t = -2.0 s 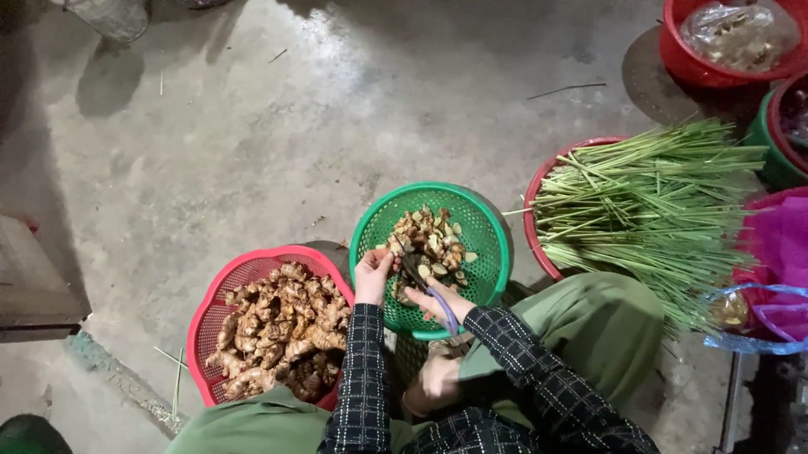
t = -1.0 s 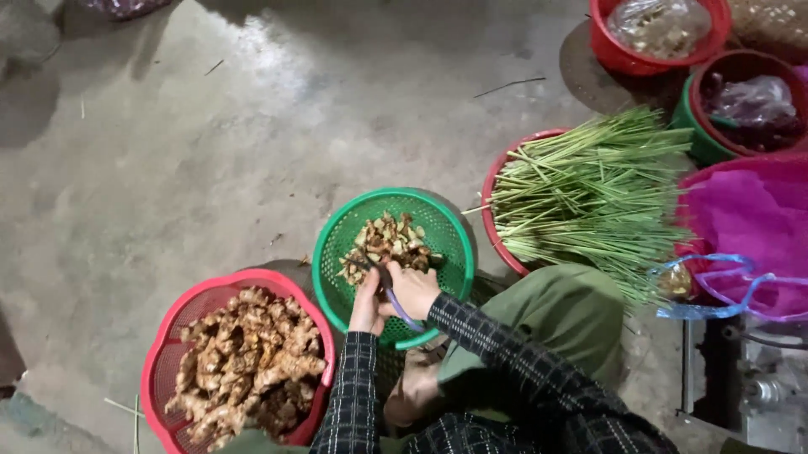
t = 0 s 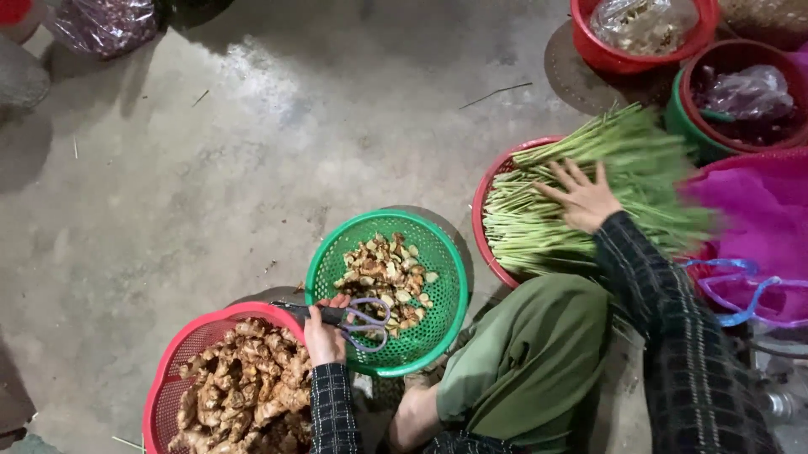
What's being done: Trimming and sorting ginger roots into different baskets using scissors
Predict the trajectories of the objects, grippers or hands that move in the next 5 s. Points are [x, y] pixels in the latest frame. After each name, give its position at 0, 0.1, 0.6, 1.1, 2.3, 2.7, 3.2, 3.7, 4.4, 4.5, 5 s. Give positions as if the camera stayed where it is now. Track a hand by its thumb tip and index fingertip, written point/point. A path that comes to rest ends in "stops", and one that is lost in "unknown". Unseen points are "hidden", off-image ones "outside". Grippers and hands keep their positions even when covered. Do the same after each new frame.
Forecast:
purple-handled scissors: [343, 317] [344, 316] [369, 307] [376, 294] [417, 301] [404, 293] [398, 298] [393, 308] [389, 311] [389, 311] [394, 319]
small ginger root: [336, 303] [338, 302] [369, 293] hidden [358, 285] [347, 281] [357, 287] [342, 291] [351, 290] stops
left hand: [307, 306]/[322, 302] [310, 303]/[326, 300] [345, 296]/[358, 290] [352, 292]/[357, 279] [360, 298]/[354, 290] [342, 294]/[338, 294] [354, 297]/[351, 300] [335, 299]/[336, 300] [346, 297]/[347, 299] stops
right hand: [550, 224]/[533, 188] [555, 225]/[542, 191] [534, 228]/[532, 180] [397, 319]/[393, 295] [420, 316]/[431, 296] [399, 302]/[406, 296] [386, 301]/[399, 302] [382, 316]/[396, 321] [382, 303]/[388, 312] [381, 303]/[385, 313] [387, 328]/[395, 333]

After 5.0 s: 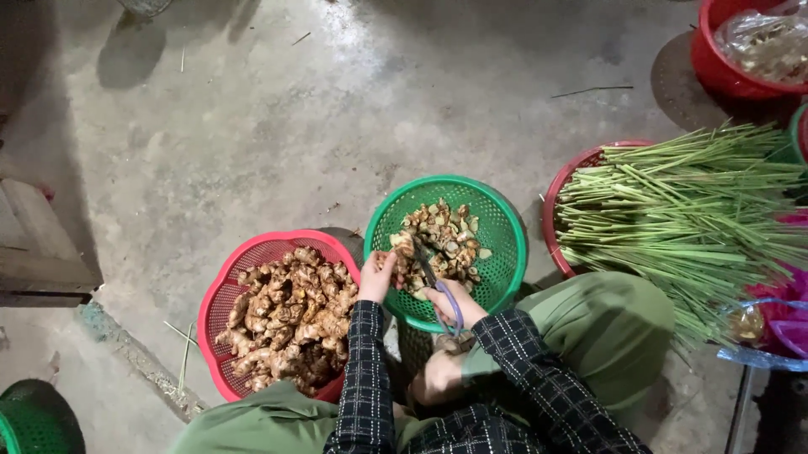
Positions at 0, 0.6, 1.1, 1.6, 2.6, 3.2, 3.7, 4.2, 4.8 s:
small ginger root: [398, 248] [395, 252] [384, 247] [383, 248] [372, 241] [394, 248] stops
left hand: [398, 253]/[394, 257] [389, 250]/[387, 253] [383, 247]/[375, 245] [378, 243]/[375, 247] [370, 240]/[366, 244] [398, 249]/[390, 252] [401, 252]/[395, 255] [398, 250]/[390, 252] [388, 250]/[385, 249]
right hand: [425, 288]/[431, 295] [419, 267]/[432, 273] [418, 278]/[431, 278] [418, 272]/[428, 277] [414, 277]/[424, 286] [419, 267]/[418, 283] [423, 275]/[428, 291] [413, 269]/[425, 280] [415, 277]/[425, 286]

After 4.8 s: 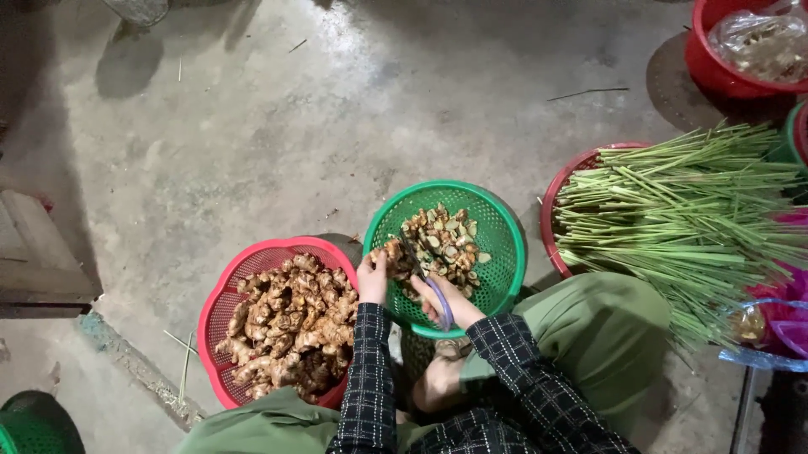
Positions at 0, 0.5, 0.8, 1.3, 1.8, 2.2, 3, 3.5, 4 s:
right hand: [413, 279]/[423, 288] [409, 275]/[421, 283] [416, 288]/[423, 299] [410, 273]/[417, 283] [417, 287]/[422, 301] [407, 281]/[424, 284] [409, 295]/[415, 297] [410, 273]/[417, 278] [410, 278]/[418, 286]

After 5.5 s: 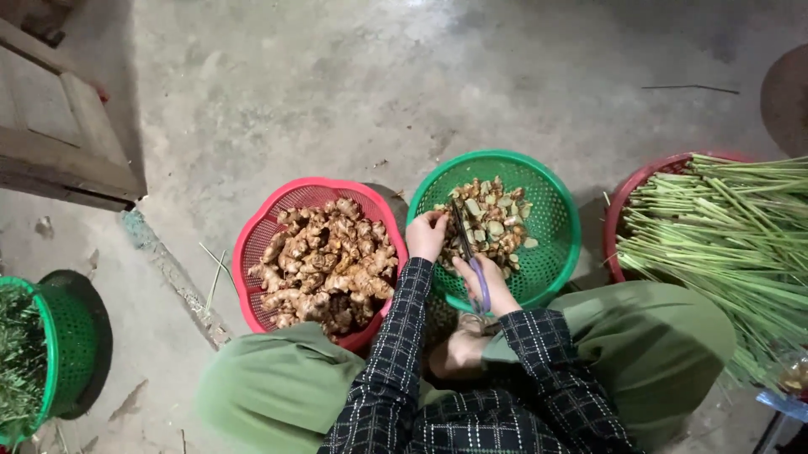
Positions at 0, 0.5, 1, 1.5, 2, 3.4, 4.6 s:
purple-handled scissors: [470, 256] [444, 255] [364, 332] [368, 357] [372, 346] [492, 229] [496, 229]
large knobby ginger root: [361, 277] [361, 277] [361, 277] [361, 277] [359, 236] [426, 226] [450, 240]
left hand: [446, 218]/[442, 217] [443, 187]/[442, 186] [410, 219]/[406, 206] [405, 234]/[403, 206] [371, 225]/[369, 220] [419, 210]/[415, 218] [419, 215]/[437, 235]
right hand: [456, 259]/[464, 272] [410, 274]/[429, 255] [375, 336]/[363, 316] [371, 351]/[356, 337] [365, 349]/[360, 327] [451, 239]/[468, 225] [477, 233]/[475, 226]

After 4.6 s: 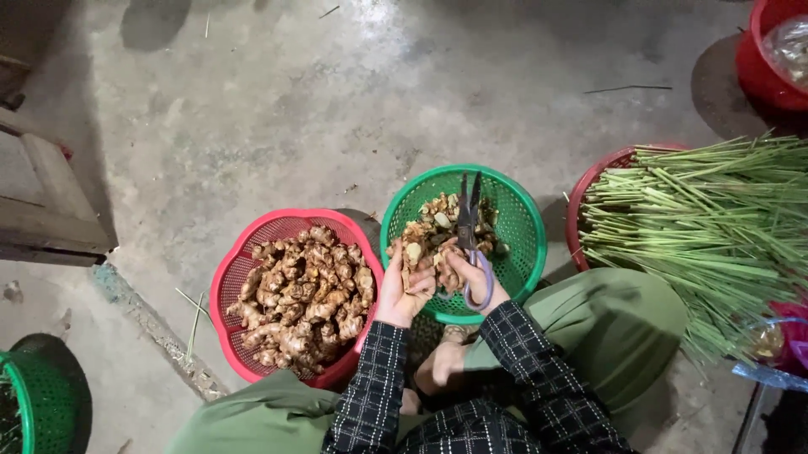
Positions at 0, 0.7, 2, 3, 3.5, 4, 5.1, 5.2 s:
purple-handled scissors: [470, 245] [447, 262] [485, 248] [471, 251] [479, 246] [474, 244] stops
large knobby ginger root: [425, 261] [401, 235] [448, 271] [440, 281] hidden hidden hidden hidden
ginger branch piece: hidden hidden [406, 255] [410, 246] [430, 252] [436, 254] stops
left hand: [393, 240]/[412, 258] [399, 250]/[396, 245] [383, 236]/[411, 244] [389, 240]/[413, 230] [430, 257]/[421, 235] [440, 264]/[427, 242] [437, 269]/[424, 248] [436, 269]/[423, 247]
right hand: [452, 251]/[450, 244] [440, 262]/[440, 258] [471, 245]/[471, 243] [446, 259]/[458, 249] [449, 256]/[464, 238] [456, 264]/[462, 242] stops

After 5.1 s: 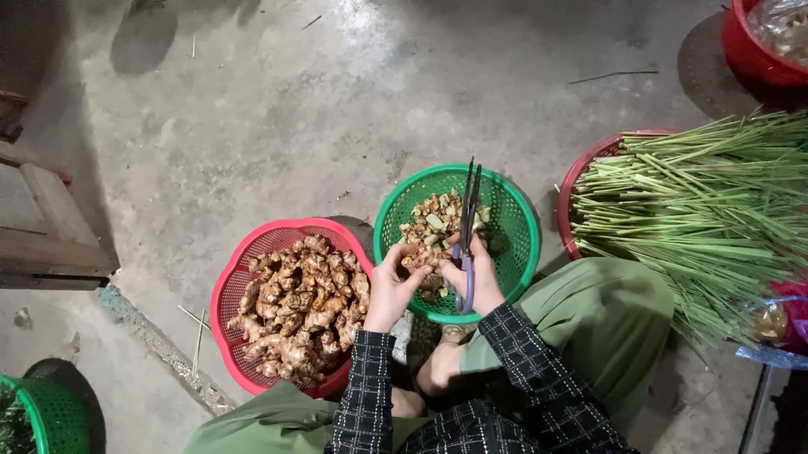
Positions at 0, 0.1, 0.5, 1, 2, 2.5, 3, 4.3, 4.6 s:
purple-handled scissors: [465, 246] [465, 245] [472, 241] [601, 265] outside hidden hidden [448, 288] [450, 286]
large knobby ginger root: hidden hidden hidden hidden [457, 258] [447, 253] [459, 248] [395, 241] [394, 242]
ginger branch piece: [425, 257] [426, 258] [426, 257] [507, 252] outside hidden hidden hidden hidden
left hand: [430, 268]/[416, 248] [430, 268]/[415, 247] [428, 263]/[413, 246] [442, 248]/[453, 231] [449, 270]/[441, 245] [439, 242]/[426, 231] [446, 241]/[436, 230] [382, 238]/[367, 241] [380, 237]/[366, 244]
right hand: [443, 264]/[452, 243] [445, 263]/[451, 243] [451, 256]/[458, 240] [553, 276]/[587, 250] outside unknown

